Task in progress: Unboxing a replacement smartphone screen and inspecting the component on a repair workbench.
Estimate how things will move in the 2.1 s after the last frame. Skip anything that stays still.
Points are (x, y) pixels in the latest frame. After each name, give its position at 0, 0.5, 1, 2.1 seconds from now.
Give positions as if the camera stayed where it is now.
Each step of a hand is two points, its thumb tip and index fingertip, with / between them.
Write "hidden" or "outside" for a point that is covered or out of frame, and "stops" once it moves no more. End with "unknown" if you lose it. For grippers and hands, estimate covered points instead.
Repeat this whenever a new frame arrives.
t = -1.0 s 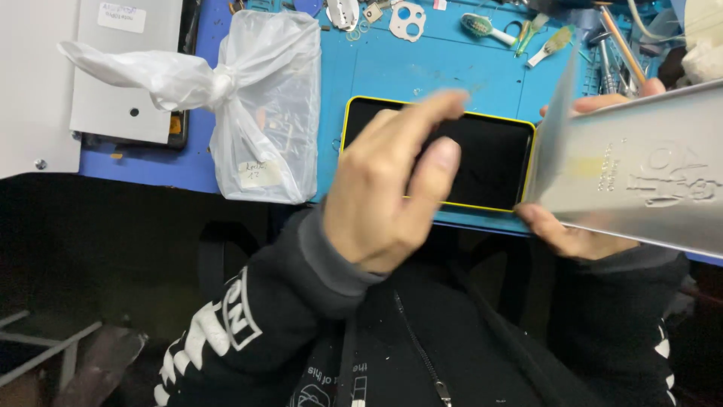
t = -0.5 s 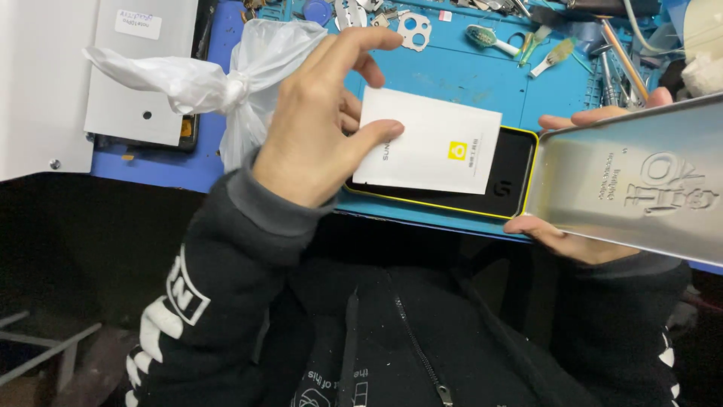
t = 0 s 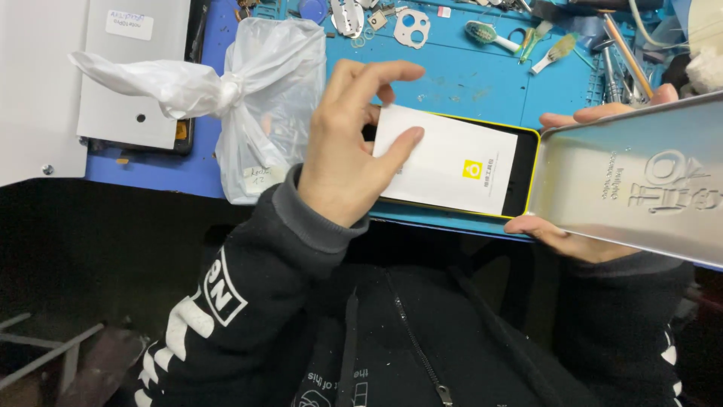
yellow-rimmed tin box base: (443, 163) (443, 163) (443, 163) (404, 164)
white Sunlong tin lid with silver inside: (638, 179) (637, 178) (646, 149) (469, 150)
white paper packet with yellow logo: (443, 159) (460, 160) (459, 153) hidden
left hand: (417, 135)/(418, 74) (423, 139)/(416, 92) (342, 147)/(313, 84) (369, 200)/(332, 111)
right hand: (515, 231)/(647, 117) (513, 224)/(553, 138) (506, 224)/(599, 108) (428, 206)/(411, 121)

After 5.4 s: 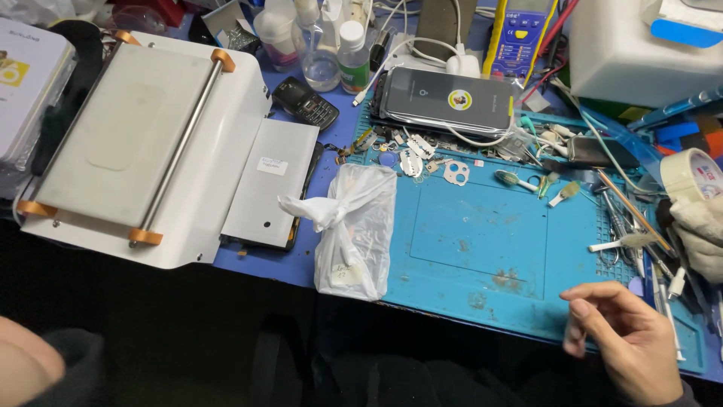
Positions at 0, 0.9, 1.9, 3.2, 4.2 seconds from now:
crumpled off-white cloth: (698, 237) (698, 237) (686, 312) (502, 346) (663, 372)
right hand: (578, 306)/(569, 301) (646, 326)/(637, 358) (674, 378)/(629, 324) (542, 339)/(522, 330) (663, 371)/(601, 341)

